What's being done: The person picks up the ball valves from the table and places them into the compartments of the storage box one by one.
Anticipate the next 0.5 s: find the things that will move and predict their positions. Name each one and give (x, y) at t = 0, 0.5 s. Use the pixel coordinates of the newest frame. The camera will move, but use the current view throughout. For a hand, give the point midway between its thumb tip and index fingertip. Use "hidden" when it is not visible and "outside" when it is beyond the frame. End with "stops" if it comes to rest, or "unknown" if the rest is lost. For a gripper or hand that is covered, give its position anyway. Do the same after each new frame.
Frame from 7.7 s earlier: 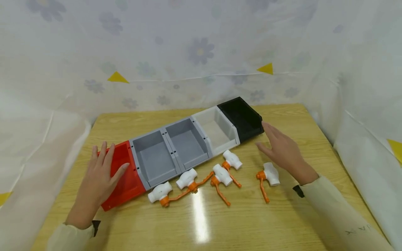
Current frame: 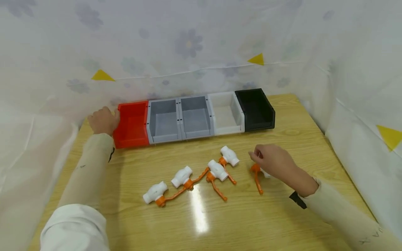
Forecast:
right hand: (256, 158) (262, 187)

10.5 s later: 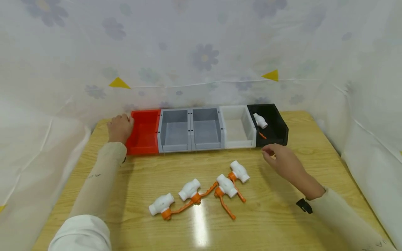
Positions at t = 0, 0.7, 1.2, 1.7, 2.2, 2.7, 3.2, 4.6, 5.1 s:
white ball valve with orange handle: (237, 174) (237, 174) (237, 174) (237, 174) (237, 173) (237, 172) (237, 172) (240, 165) (245, 151)
right hand: (264, 153) (249, 185) (239, 195) (237, 193) (242, 192) (246, 188) (246, 187) (248, 183) (252, 169)

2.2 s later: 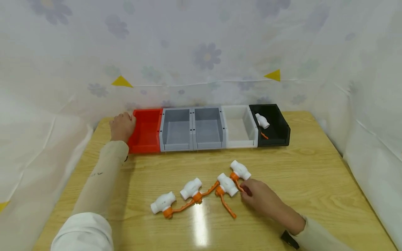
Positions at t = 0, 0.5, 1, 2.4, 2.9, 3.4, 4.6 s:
white ball valve with orange handle: (239, 173) (239, 172) (239, 172) (242, 165) (247, 151) (245, 141) (235, 123)
right hand: (244, 191) (247, 188) (248, 187) (249, 182) (253, 169) (250, 158) (239, 136)

